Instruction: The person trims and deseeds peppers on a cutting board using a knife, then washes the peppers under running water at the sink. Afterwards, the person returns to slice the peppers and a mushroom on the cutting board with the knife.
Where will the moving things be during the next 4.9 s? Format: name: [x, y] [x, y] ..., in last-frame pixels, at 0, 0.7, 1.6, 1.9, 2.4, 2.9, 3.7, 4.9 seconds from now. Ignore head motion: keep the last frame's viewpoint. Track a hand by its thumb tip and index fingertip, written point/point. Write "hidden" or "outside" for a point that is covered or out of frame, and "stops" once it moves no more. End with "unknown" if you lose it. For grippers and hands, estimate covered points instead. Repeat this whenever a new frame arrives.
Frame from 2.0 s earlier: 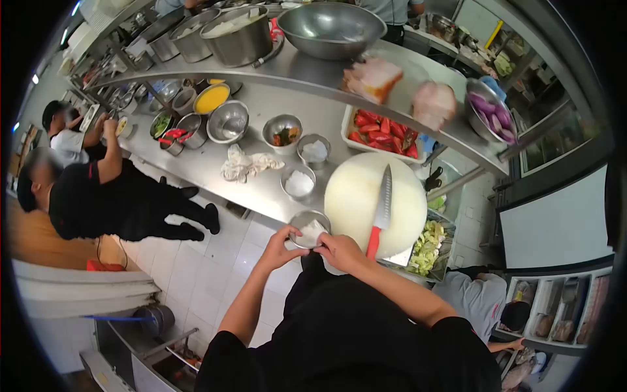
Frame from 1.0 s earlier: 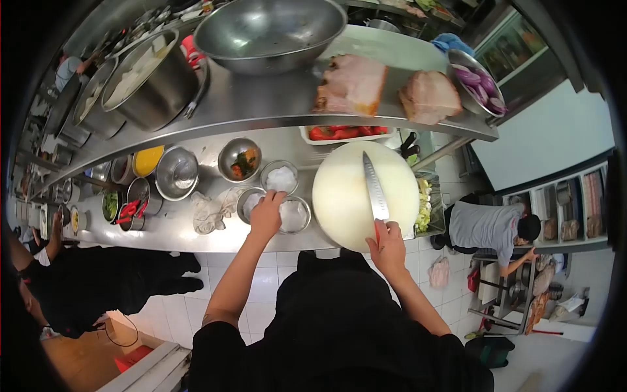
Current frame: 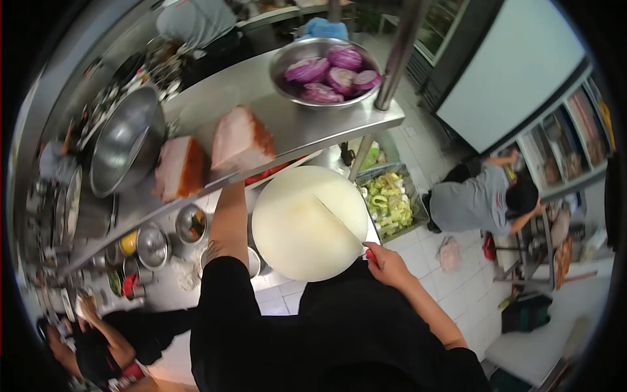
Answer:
red-handled chef's knife: [347, 230] [343, 217] [339, 237] [340, 238] [377, 227] [372, 255] [347, 246] [342, 208]
red pepper: hidden [330, 237] [334, 238] [331, 237] [330, 242] [325, 238] [324, 237] [307, 217]
left hand: [261, 160]/[255, 157] [336, 243]/[331, 231] [335, 242]/[337, 236] [334, 240]/[334, 233] [333, 251]/[325, 233] [317, 246]/[324, 232] [316, 246]/[321, 231] [302, 217]/[301, 211]
right hand: [370, 261]/[366, 242] [365, 242]/[368, 236] [376, 257]/[373, 250] [376, 262]/[372, 253] [401, 257]/[402, 251] [401, 269]/[403, 264] [378, 263]/[375, 254] [329, 217]/[320, 213]

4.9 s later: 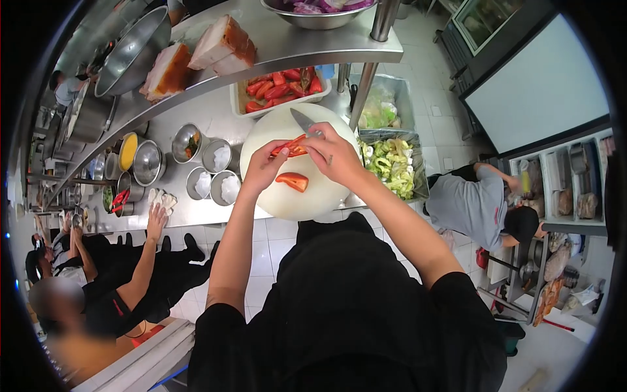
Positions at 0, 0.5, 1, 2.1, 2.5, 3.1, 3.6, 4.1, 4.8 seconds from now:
red pepper: [292, 148] [349, 139] [389, 146] [273, 127] stops
red pepper half: [293, 181] [293, 181] [293, 181] [296, 179] [319, 168] [334, 160] [341, 149] [371, 140] [385, 141]
left hand: [287, 148]/[290, 143] [338, 137]/[342, 131] [385, 141]/[381, 137] [287, 177]/[287, 171] [310, 162]/[310, 164] [333, 155]/[327, 162] [345, 146]/[342, 142] [364, 135]/[359, 134] [382, 135]/[371, 135]
right hand: [314, 152]/[304, 144] [375, 144]/[377, 141] [408, 179]/[413, 154] [308, 178]/[305, 171] [323, 168]/[325, 159] [340, 159]/[343, 155] [352, 157]/[351, 151] [379, 146]/[382, 145] [419, 191]/[416, 173]

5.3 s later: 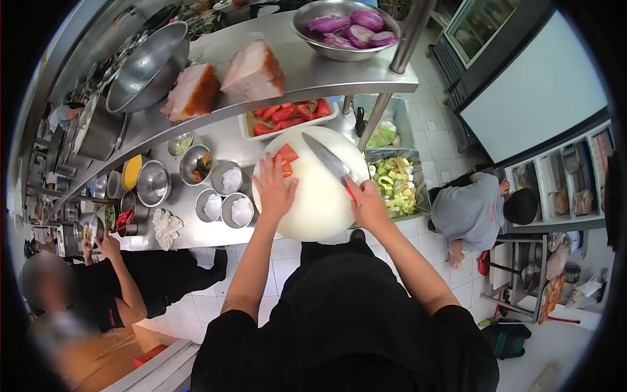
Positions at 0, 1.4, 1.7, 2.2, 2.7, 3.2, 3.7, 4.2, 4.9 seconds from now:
red-handled chef's knife: [333, 165] [355, 183] [343, 178] [333, 181] [340, 185] [384, 191] [380, 217] [366, 219] [343, 206]
red pepper: hidden [322, 197] [332, 193] [336, 190] [338, 190] [325, 191] [323, 193] [326, 194] [320, 190]
left hand: [291, 175]/[277, 158] [308, 206]/[322, 196] [334, 203]/[332, 192] [335, 198]/[340, 189] [334, 197]/[339, 188] [322, 204]/[322, 183] [313, 200]/[322, 181] [315, 199]/[327, 184] [308, 194]/[318, 176]
right hand: [355, 201]/[349, 180] [371, 212]/[372, 204] [364, 204]/[369, 198] [353, 206]/[356, 200] [362, 218]/[364, 212] [395, 226]/[400, 223] [395, 233]/[398, 230] [391, 239]/[395, 237] [370, 225]/[370, 221]

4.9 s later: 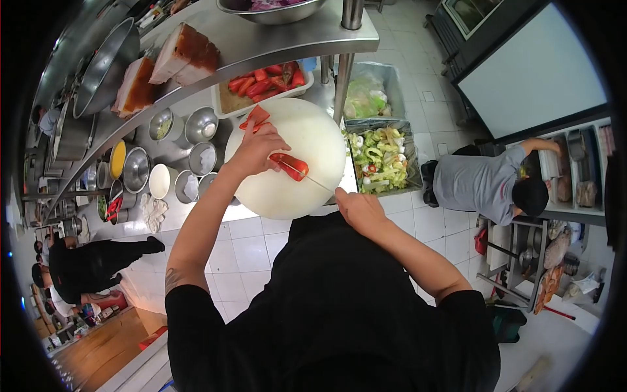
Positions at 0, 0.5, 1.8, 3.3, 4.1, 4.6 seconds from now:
red-handled chef's knife: [315, 182] [312, 179] [323, 146] stops
red pepper: [290, 166] [296, 170] [275, 157] [343, 136] [348, 129] [372, 120]
left hand: [278, 170]/[288, 152] [283, 173]/[293, 162] [264, 150]/[259, 147] [347, 128]/[348, 132] [332, 118]/[343, 115] [370, 110]/[368, 107]
right hand: [344, 203]/[345, 198] [333, 193]/[332, 189] [288, 174]/[290, 146] [357, 130]/[360, 123] [399, 132]/[395, 121] [405, 191]/[411, 176]

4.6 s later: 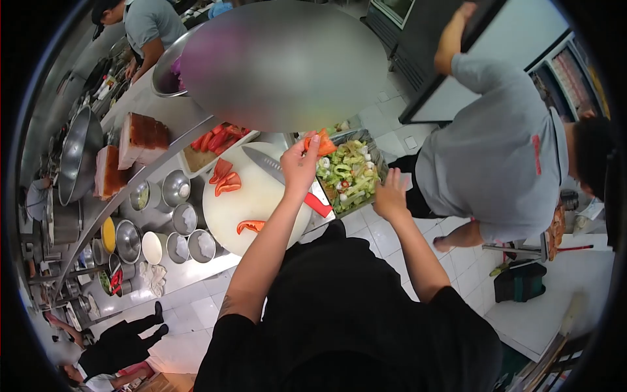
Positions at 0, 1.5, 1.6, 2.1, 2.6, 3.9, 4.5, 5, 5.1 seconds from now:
red-handled chef's knife: [281, 176] [281, 176] [281, 176] [281, 176] [281, 176] [276, 170] [307, 194] [292, 191] [275, 207]
red pepper: [321, 144] [239, 178] stops
red pepper half: [251, 226] [267, 203] [272, 202] [291, 189] [313, 175] [232, 173] [236, 196] stops
left hand: [315, 135]/[315, 132] [263, 204]/[269, 205] [268, 196]/[276, 200] [288, 190]/[295, 184] [291, 181]/[302, 176] [230, 173]/[226, 158] [242, 112]/[237, 104] [272, 234]/[258, 222] [274, 235]/[266, 226]
right hand: [377, 197]/[379, 181] [273, 204]/[267, 198] [279, 198]/[273, 195] [301, 181]/[303, 175] [332, 159]/[327, 156] [301, 204]/[291, 187] [323, 221]/[325, 210] [322, 213]/[326, 208] [301, 217]/[304, 211]

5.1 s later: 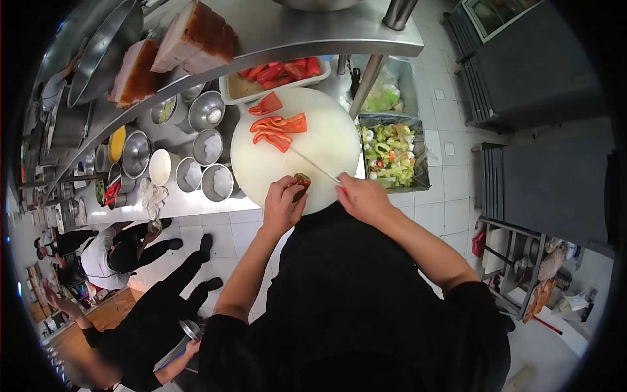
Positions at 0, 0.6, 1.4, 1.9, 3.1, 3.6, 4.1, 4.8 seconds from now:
red-handled chef's knife: [316, 167] [284, 170] [392, 167] [352, 174] [341, 197] [324, 191] [323, 189] [348, 136]
dark red-green pepper: [300, 184] [301, 187] [288, 173] [287, 176] [299, 176] [299, 173] [298, 177] [284, 164]
left hand: [304, 196]/[299, 184] [304, 196]/[304, 188] [291, 184]/[289, 167] [292, 185]/[282, 166] [288, 184]/[298, 166] [287, 183]/[297, 165] [285, 184]/[296, 167] [285, 179]/[280, 156]
right hand: [341, 188]/[346, 183] [324, 197]/[325, 188] [405, 207]/[411, 205] [376, 203]/[379, 198] [377, 220]/[379, 216] [359, 214]/[360, 210] [356, 208]/[358, 204] [364, 186]/[364, 160]

